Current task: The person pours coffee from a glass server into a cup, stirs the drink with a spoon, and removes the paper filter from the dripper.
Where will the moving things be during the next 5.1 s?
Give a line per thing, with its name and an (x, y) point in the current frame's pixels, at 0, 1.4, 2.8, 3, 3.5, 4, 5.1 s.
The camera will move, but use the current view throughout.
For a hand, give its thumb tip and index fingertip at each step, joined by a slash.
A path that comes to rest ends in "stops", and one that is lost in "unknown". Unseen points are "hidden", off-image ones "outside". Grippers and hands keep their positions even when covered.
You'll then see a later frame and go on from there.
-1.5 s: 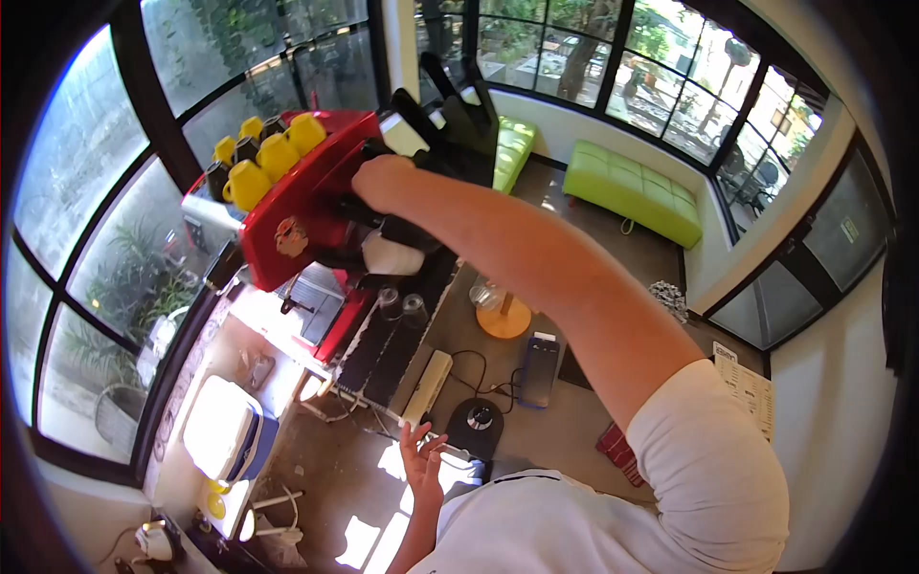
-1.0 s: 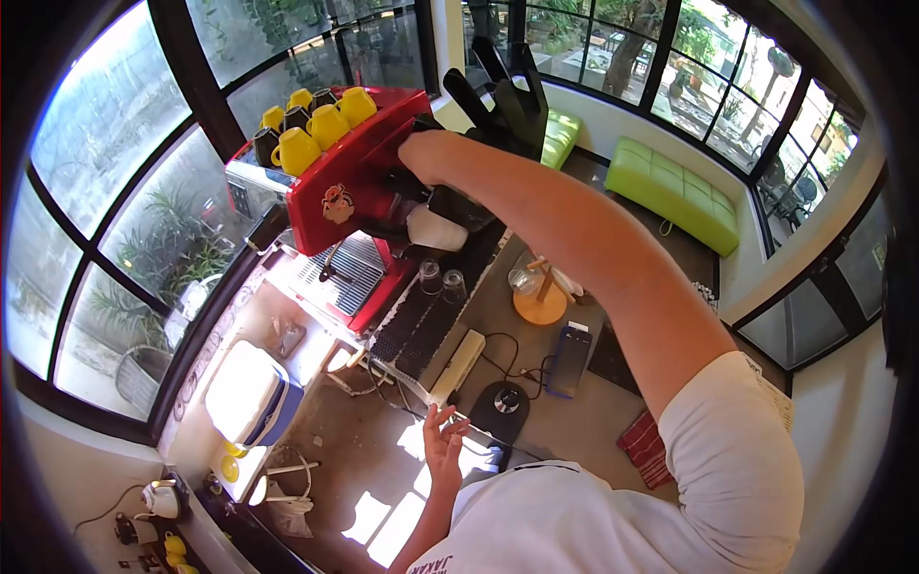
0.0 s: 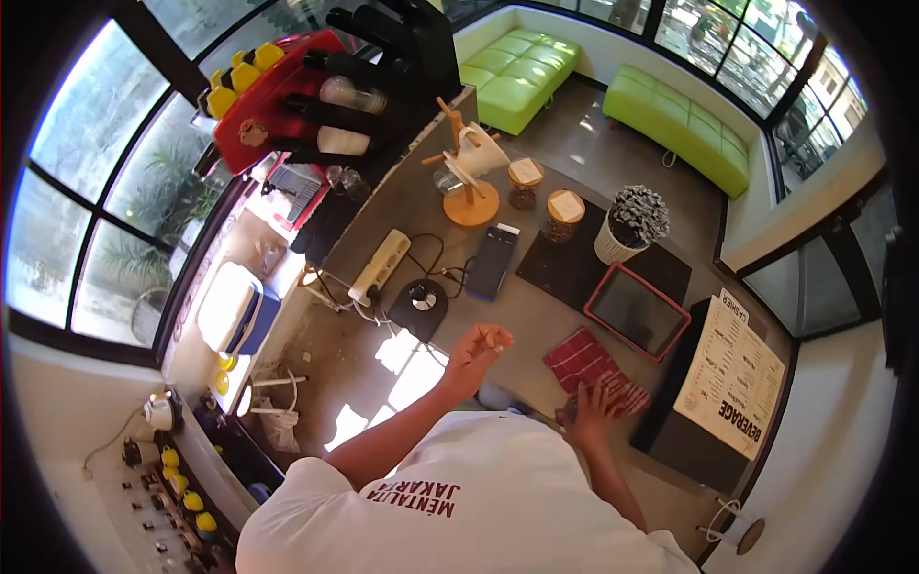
left hand: (499, 350)/(491, 348) outside outside outside stops
right hand: (560, 417)/(585, 383) (354, 491)/(350, 480) (231, 516)/(219, 506) stops

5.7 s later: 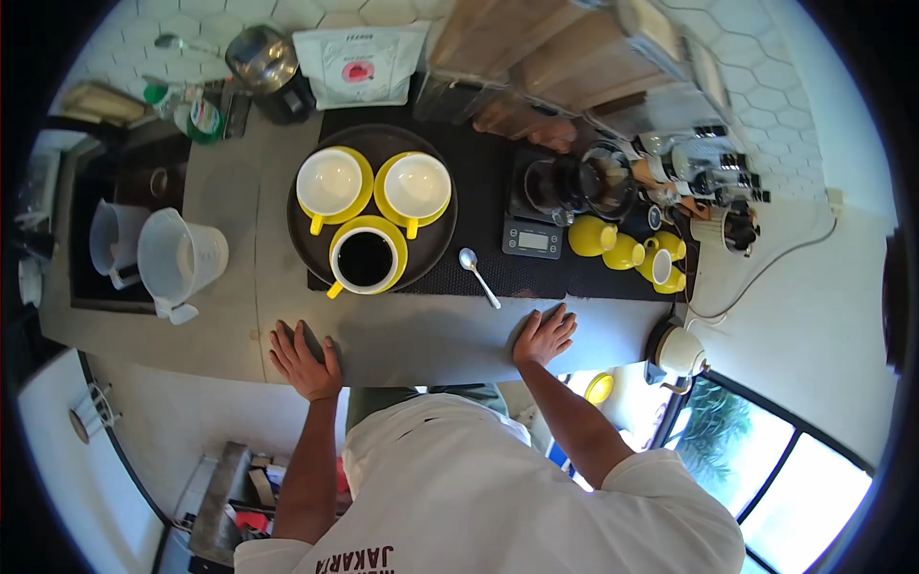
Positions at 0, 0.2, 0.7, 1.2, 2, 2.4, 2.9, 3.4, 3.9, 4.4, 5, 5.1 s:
right hand: (536, 312)/(566, 306) (550, 318)/(562, 306) (637, 162)/(641, 157) (625, 159)/(626, 153) (630, 161)/(625, 149) (664, 161)/(661, 147) (593, 314)/(609, 303) (540, 346)/(577, 336) (582, 331)/(605, 324) stops

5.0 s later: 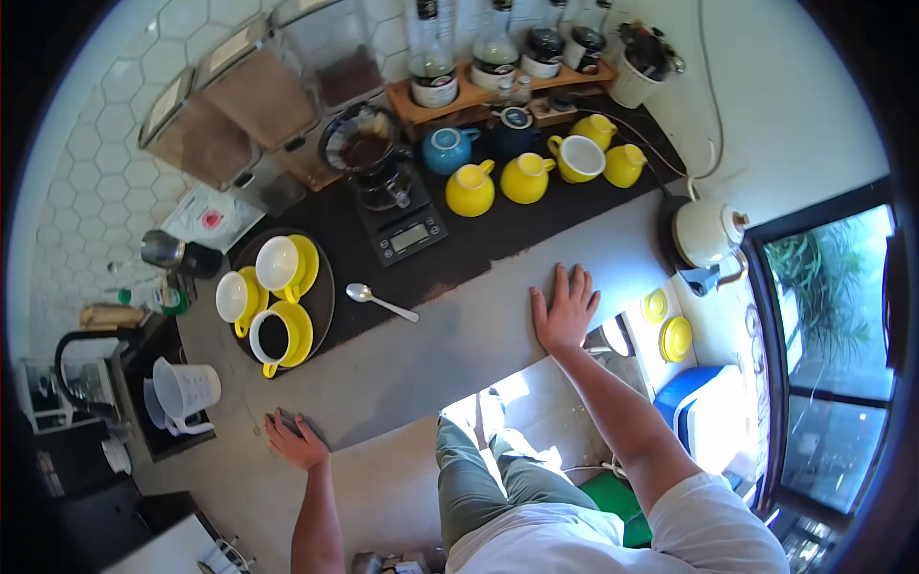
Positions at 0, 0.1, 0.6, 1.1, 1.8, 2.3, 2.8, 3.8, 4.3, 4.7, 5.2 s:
left hand: (297, 418)/(274, 410) (296, 417)/(274, 410) (296, 418)/(274, 411) (296, 418)/(274, 411) (438, 566)/(431, 561) outside/(423, 569) outside outside outside outside outside
right hand: (539, 291)/(565, 266) (541, 290)/(568, 267) (538, 291)/(566, 267) (537, 290)/(564, 266) (532, 295)/(561, 262) (425, 447)/(418, 415) (379, 539)/(373, 529) outside outside (441, 556)/(445, 533) (410, 558)/(410, 539)

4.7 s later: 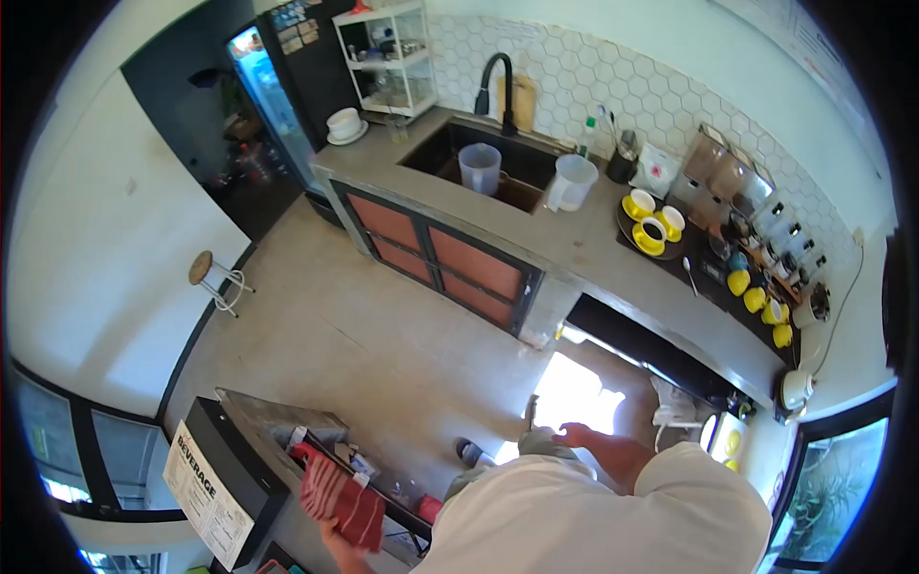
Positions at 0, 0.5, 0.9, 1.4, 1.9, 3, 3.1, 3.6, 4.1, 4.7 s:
red checked cloth: (342, 502) (364, 567) hidden hidden hidden hidden hidden hidden hidden hidden
yellow cup of black coffee with saucer: (650, 234) (650, 234) (650, 234) (650, 234) (650, 234) (645, 242) (645, 241) (646, 239) (623, 240) (582, 250)
left hand: (335, 519)/(336, 499) (333, 535)/(320, 524) (352, 512)/(330, 508) (511, 371)/(500, 362) (620, 234)/(621, 229) (629, 236)/(629, 236) (629, 236)/(629, 236) (628, 234)/(630, 234) (605, 237)/(606, 237) (566, 251)/(565, 250)
right hand: (547, 440)/(558, 432) (542, 412)/(546, 405) (612, 403)/(614, 401) (664, 349)/(660, 347) (675, 256)/(674, 255) (659, 253)/(658, 254) (659, 254)/(658, 254) (661, 250)/(660, 250) (638, 250)/(636, 250) (595, 255)/(595, 255)

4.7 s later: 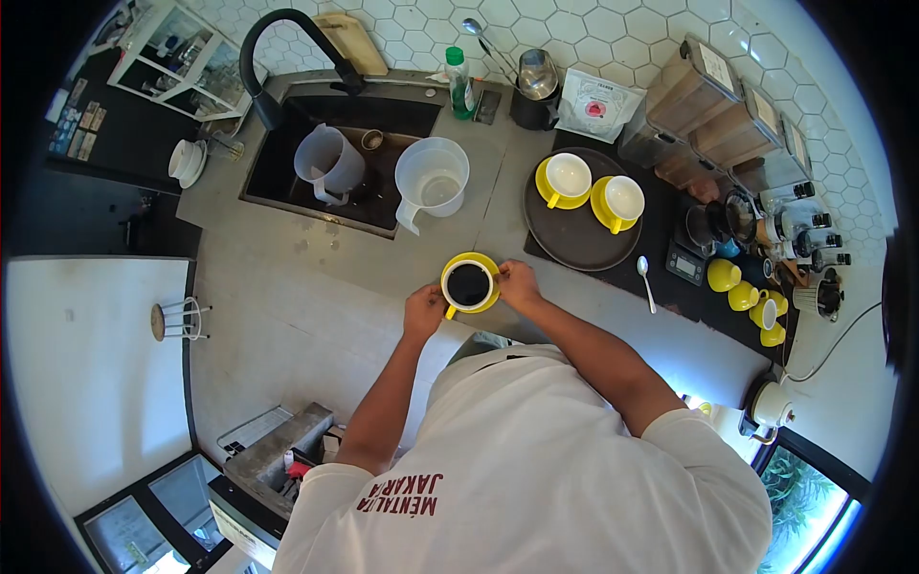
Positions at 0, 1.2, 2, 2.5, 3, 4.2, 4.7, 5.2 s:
yellow cup of black coffee with saucer: (470, 284) (446, 273) stops
empty yellow cup with saucer: (620, 201) (620, 201) (618, 204) (616, 214) (608, 227) (602, 234) stops
left hand: (443, 299)/(444, 290) (403, 315)/(405, 315) (602, 223)/(597, 221) (596, 227)/(596, 229) (588, 236)/(590, 238) (553, 310)/(554, 299) (552, 320)/(553, 295) (549, 319)/(552, 295)
right hand: (495, 276)/(497, 273) (622, 215)/(618, 210) (617, 155)/(618, 183) (616, 165)/(617, 193) (614, 183)/(613, 208) (687, 331)/(694, 328) (698, 342)/(715, 343) (696, 341)/(714, 341)

